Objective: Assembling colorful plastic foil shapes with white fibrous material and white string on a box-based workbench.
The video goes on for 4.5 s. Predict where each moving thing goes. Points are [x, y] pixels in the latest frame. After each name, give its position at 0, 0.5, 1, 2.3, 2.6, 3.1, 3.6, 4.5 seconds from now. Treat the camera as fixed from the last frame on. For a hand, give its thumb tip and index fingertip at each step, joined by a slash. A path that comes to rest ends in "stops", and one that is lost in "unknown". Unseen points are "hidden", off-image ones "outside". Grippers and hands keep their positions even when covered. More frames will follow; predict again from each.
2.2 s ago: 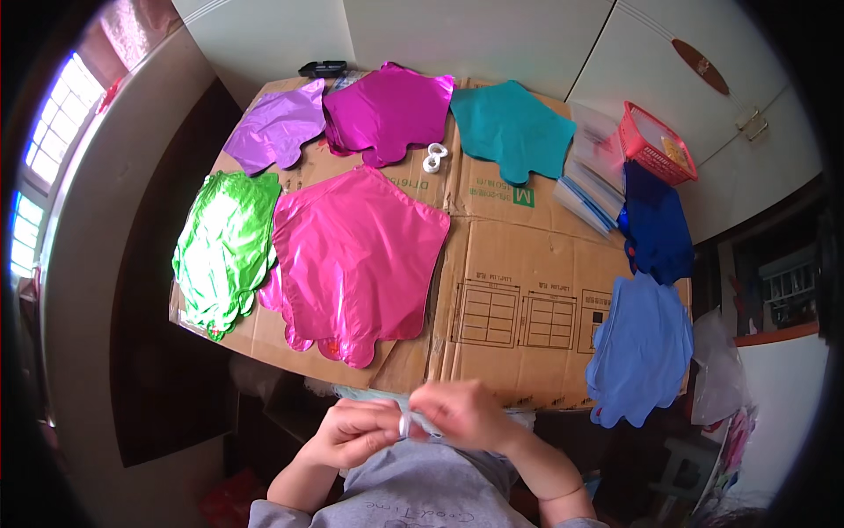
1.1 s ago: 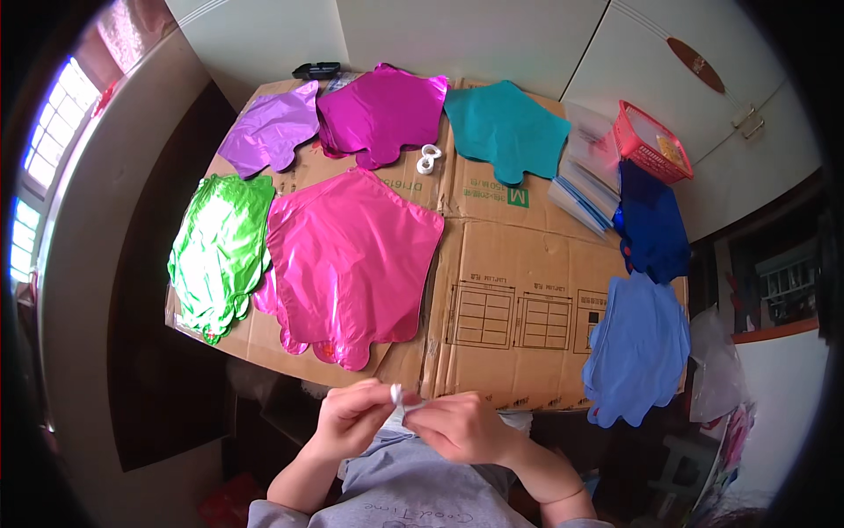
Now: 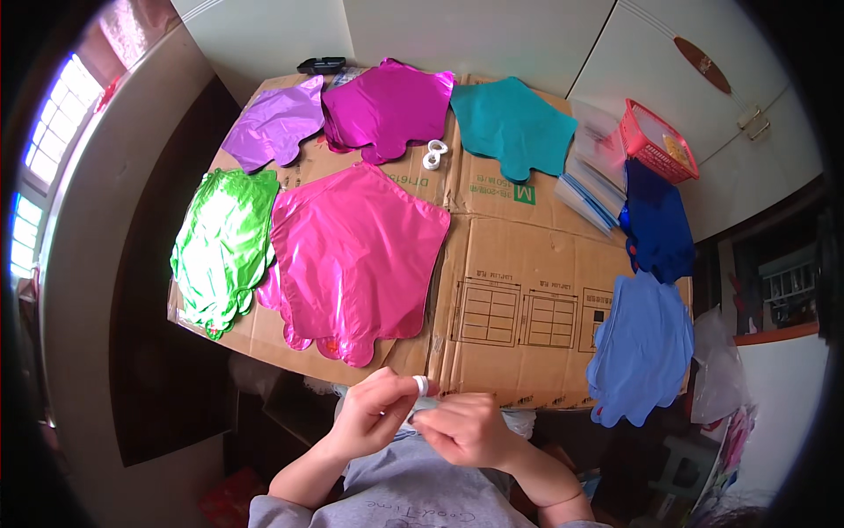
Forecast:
white ribbon coil: [421, 385] [419, 386] [425, 387] [424, 377] [423, 378] [431, 401] [431, 399] [432, 391]
left hand: [410, 402]/[424, 398] [414, 404]/[429, 379] [424, 407]/[432, 386] [417, 389]/[432, 373] [421, 391]/[433, 372] [428, 402]/[437, 399] [431, 408]/[437, 402] [433, 396]/[412, 372]
right hand: [424, 417]/[425, 415] [428, 397]/[428, 389] [431, 404]/[444, 401] [429, 396]/[432, 387] [434, 402]/[435, 393] [436, 409]/[427, 391] [434, 405]/[442, 393] [441, 386]/[447, 384]

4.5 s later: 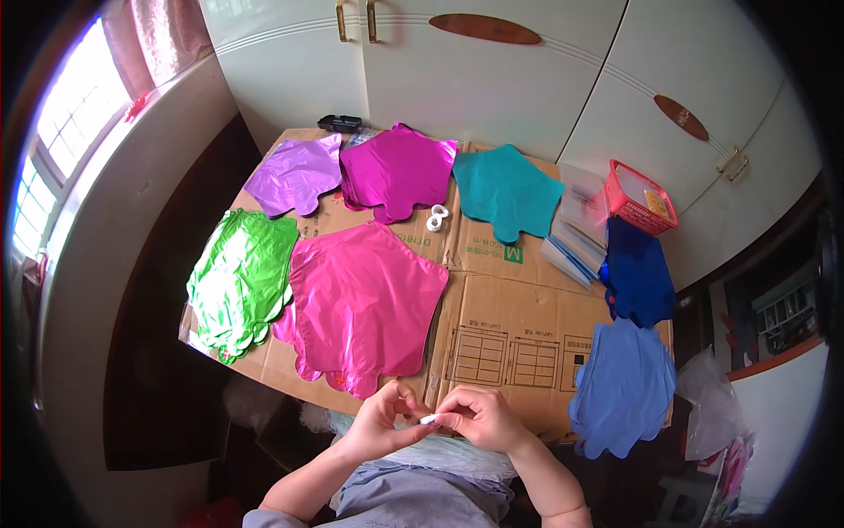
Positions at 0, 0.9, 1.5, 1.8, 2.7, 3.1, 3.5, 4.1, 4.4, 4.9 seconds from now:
white ribbon coil: [429, 418] [444, 380] [442, 213] [444, 220] stops
bundle of white fibrous strands: [429, 454] [429, 454] [429, 454] [429, 454] [429, 454] [429, 454] [429, 454] [413, 445] stops
left hand: [429, 425]/[411, 404] [435, 379]/[426, 373] [440, 232]/[440, 229] [437, 239]/[439, 236] [435, 424]/[455, 411] outside outside [335, 435]/[338, 422] [340, 437]/[346, 410] [331, 439]/[331, 425]
right hand: [436, 416]/[442, 415] [449, 378]/[458, 376] [448, 414]/[459, 381] [462, 432]/[466, 399] [421, 497]/[409, 464] [464, 478]/[466, 452] [453, 459]/[447, 433] [510, 460]/[506, 441] [478, 473]/[486, 440] [485, 469]/[484, 443]

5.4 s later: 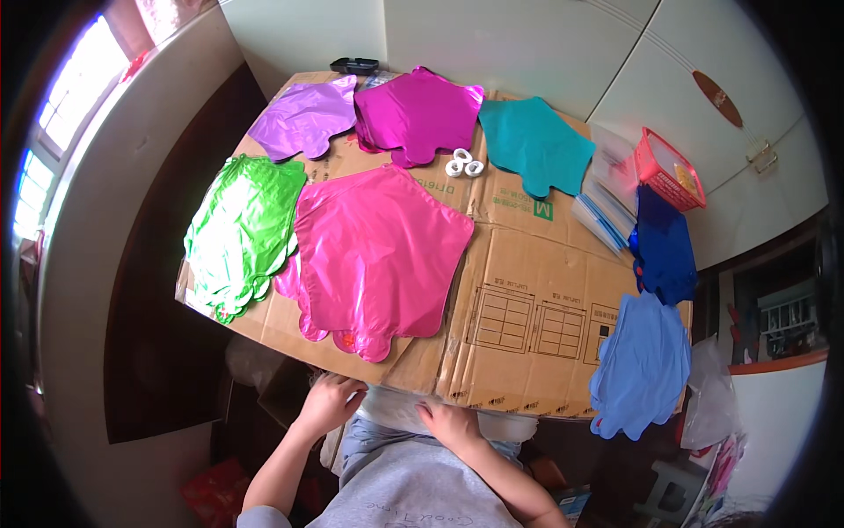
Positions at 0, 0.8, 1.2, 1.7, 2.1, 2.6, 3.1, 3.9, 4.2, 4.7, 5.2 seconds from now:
white ribbon coil: hidden [410, 408] [399, 416] [435, 461] [511, 447] [633, 399] [484, 365] [431, 422] [410, 453] [374, 448] [297, 415]
left hand: [363, 398]/[364, 388] [403, 413]/[403, 406] [368, 407]/[366, 401] [306, 374]/[307, 371] [247, 389]/[253, 411] [628, 411]/[563, 443] [421, 361]/[421, 382] [427, 436]/[447, 426] [403, 455]/[420, 454] [367, 447]/[373, 446] [311, 431]/[319, 427]
right hand: [417, 412]/[426, 397] [418, 415]/[420, 408] [431, 430]/[433, 427] [572, 511]/[578, 507] [580, 490]/[583, 483] [493, 439]/[502, 354] [564, 368]/[538, 386] [453, 436]/[452, 429] [442, 447]/[441, 442] [392, 451]/[395, 442] [344, 437]/[346, 432]

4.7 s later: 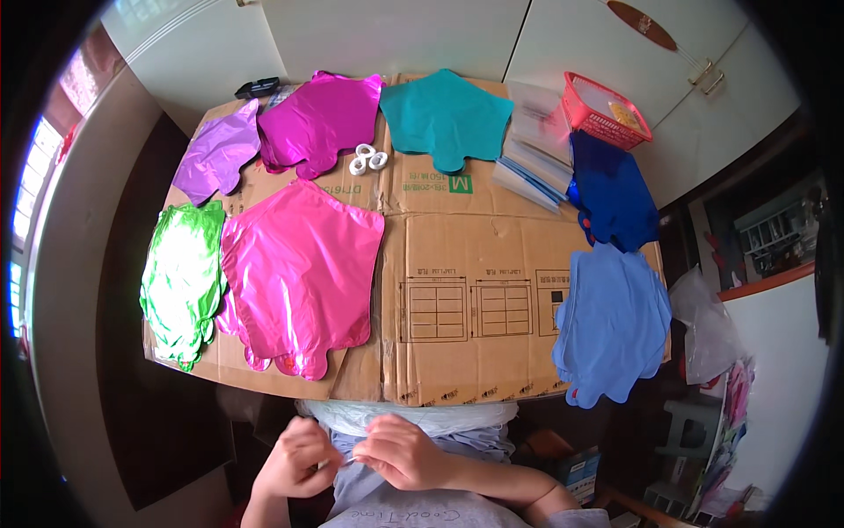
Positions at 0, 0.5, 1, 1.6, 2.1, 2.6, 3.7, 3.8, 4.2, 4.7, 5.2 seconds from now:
white ribbon coil: [338, 463] [264, 445] [296, 458] [185, 447] [166, 462] [191, 429] [288, 414] [302, 420] [376, 450] [405, 417] [402, 427]
left hand: [331, 464]/[336, 462] [279, 457]/[284, 453] [290, 462]/[292, 461] [86, 480]/[83, 476] unknown
right hand: [357, 463]/[355, 455] [314, 456]/[314, 452] [310, 452]/[309, 447] [321, 414]/[318, 410] [321, 417]/[315, 414] [409, 467]/[391, 466] [660, 418]/[664, 399] [613, 433]/[616, 406] [388, 461]/[386, 438] [412, 445]/[411, 442] [413, 455]/[409, 450]

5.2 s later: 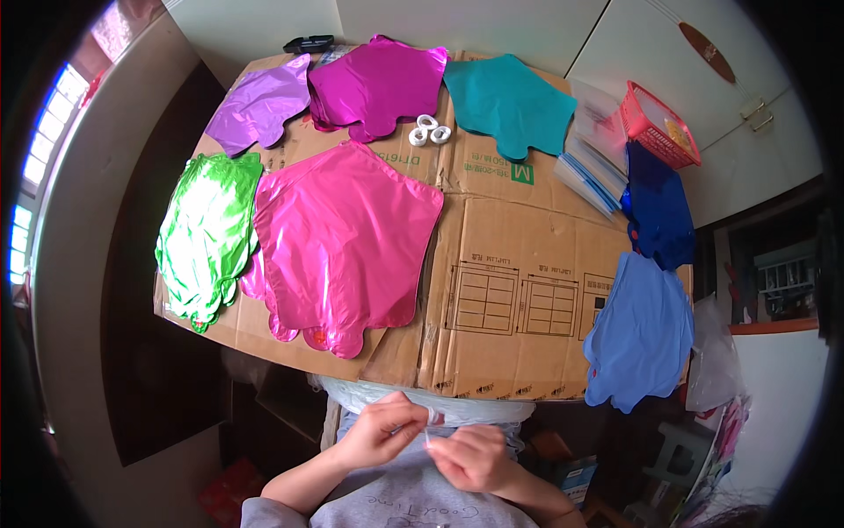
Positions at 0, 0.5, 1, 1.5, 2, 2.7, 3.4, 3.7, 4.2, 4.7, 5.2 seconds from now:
white ribbon coil: [431, 416] [433, 444] [391, 450] [412, 453] [402, 427] [407, 450] [413, 413] [412, 410] [413, 426] [417, 418] [411, 417]
left hand: [419, 426]/[434, 418] [418, 443]/[437, 434] [386, 450]/[398, 454] [396, 453]/[406, 453] [394, 446]/[405, 438] [397, 448]/[411, 446] [406, 435]/[424, 427] [401, 430]/[419, 423] [405, 436]/[421, 425] [418, 429]/[418, 420] [406, 424]/[413, 426]
right hand: [438, 446]/[436, 441] [445, 424]/[445, 420] [417, 447]/[417, 441] [416, 449]/[420, 443] [413, 459]/[413, 455] [422, 443]/[421, 436] [423, 443]/[419, 437] [419, 445]/[417, 440] [421, 429]/[421, 420] [429, 420]/[431, 414] [426, 434]/[419, 426]

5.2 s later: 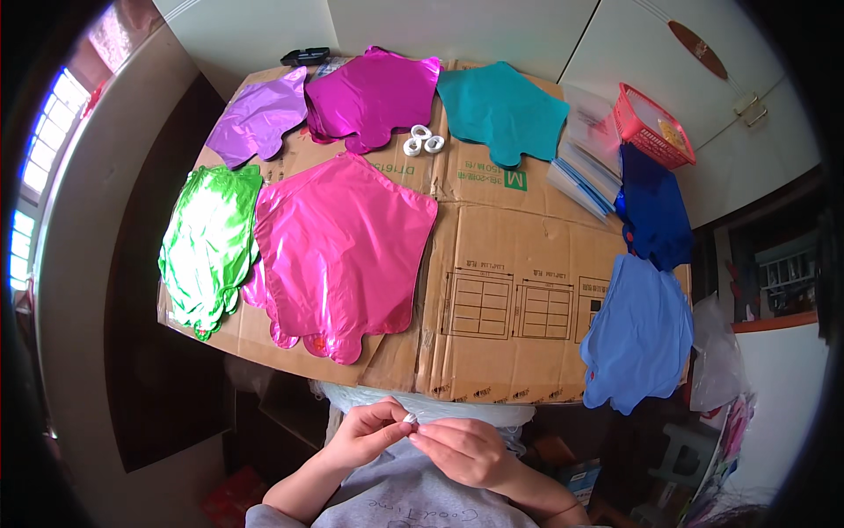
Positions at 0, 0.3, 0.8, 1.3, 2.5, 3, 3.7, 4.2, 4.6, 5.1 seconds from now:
white ribbon coil: [410, 420] [414, 437] [400, 440] [374, 436] [379, 347] [417, 158] [412, 150] [395, 152] stops
left hand: [406, 427]/[412, 429] [409, 441]/[414, 445] [404, 441]/[395, 422] [396, 420]/[390, 405] [350, 359]/[341, 349] unknown
right hand: [424, 437]/[417, 429] [422, 444]/[419, 427] [419, 438]/[420, 432] [420, 420]/[420, 411] [430, 331]/[431, 323] [433, 164]/[436, 166] [442, 166]/[434, 159] [415, 421]/[408, 414] [387, 393]/[394, 386] [392, 432]/[396, 429]

